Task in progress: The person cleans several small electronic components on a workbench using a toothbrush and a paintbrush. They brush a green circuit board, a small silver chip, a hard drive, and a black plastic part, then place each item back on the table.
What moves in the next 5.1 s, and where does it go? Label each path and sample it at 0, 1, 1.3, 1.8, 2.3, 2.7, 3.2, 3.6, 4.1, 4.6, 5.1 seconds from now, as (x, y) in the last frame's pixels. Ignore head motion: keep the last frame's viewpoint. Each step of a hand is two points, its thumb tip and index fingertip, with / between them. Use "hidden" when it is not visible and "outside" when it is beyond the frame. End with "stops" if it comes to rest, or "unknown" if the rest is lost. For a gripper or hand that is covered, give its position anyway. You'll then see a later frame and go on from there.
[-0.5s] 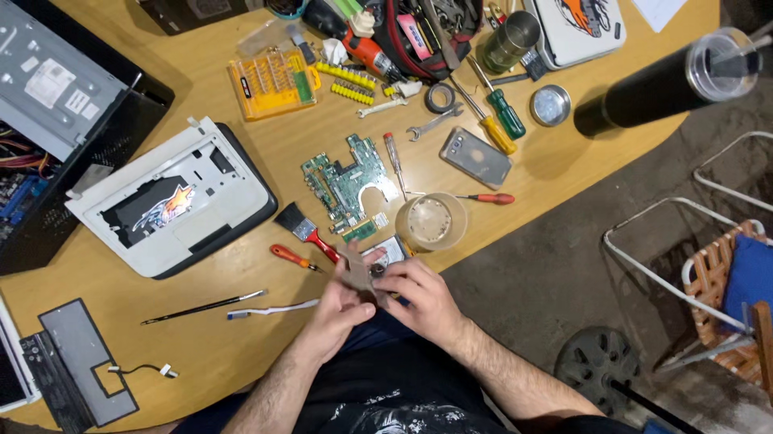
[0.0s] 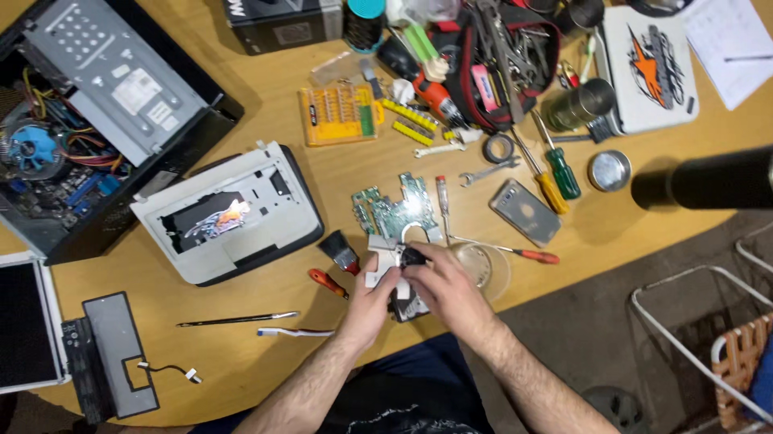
silver heatsink plate with black fan: (394, 258) (379, 155) stops
pink and white toothbrush: (297, 332) (297, 332) (297, 332) (296, 336) (328, 292) (315, 296) (272, 342) (262, 346) (206, 364) (120, 351) (107, 348)
thin black paintbrush: (238, 319) (238, 319) (238, 319) (238, 319) (247, 320) (265, 324) (251, 351) (205, 360) (113, 352) (76, 368) (86, 349)
small orange screwdriver: (327, 283) (327, 283) (327, 283) (327, 283) (327, 283) (306, 289) (268, 359) (203, 352) (103, 341) (81, 355) (98, 348)
short black cable with white connectors: (169, 368) (169, 368) (169, 368) (169, 368) (169, 368) (169, 368) (169, 368) (169, 368) (169, 368) (160, 369) (150, 370)
left hand: (403, 264)/(391, 242) (349, 339)/(358, 334) (313, 373)/(303, 386) (248, 387)/(246, 382) (239, 337)/(233, 334) (259, 357)/(261, 339) (252, 359)/(260, 358) (198, 368)/(210, 368) (107, 365)/(91, 359) (67, 393)/(46, 381) (74, 361)/(62, 359)
right hand: (413, 277)/(408, 271) (382, 193)/(376, 181) (311, 332)/(313, 323) (306, 353)/(307, 341) (331, 315)/(331, 299) (314, 321)/(324, 314) (269, 380)/(268, 365) (254, 362)/(253, 370) (189, 392)/(187, 371) (98, 385)/(111, 349) (164, 400)/(159, 381)

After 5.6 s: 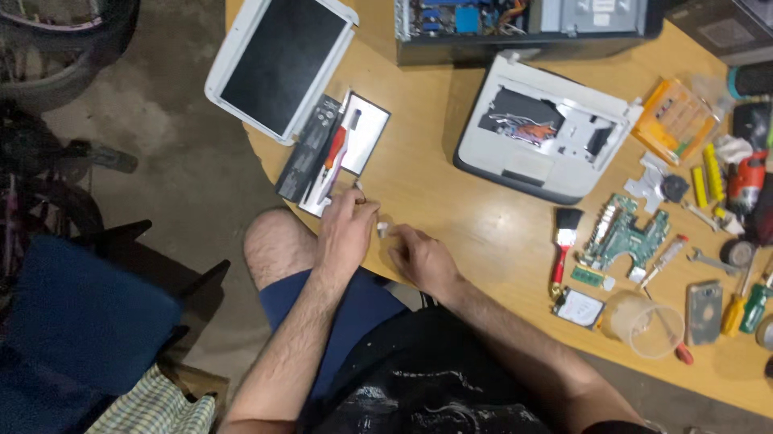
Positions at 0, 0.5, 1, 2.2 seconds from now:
short black cable with white connectors: (373, 215) (441, 267) (553, 328) (645, 326)
left hand: (372, 211)/(374, 206) (429, 264)/(431, 261) (532, 319)/(540, 295) (474, 188)/(466, 183)
right hand: (391, 252)/(394, 236) (445, 271)/(447, 272) (540, 348)/(540, 340) (564, 255)/(580, 239)

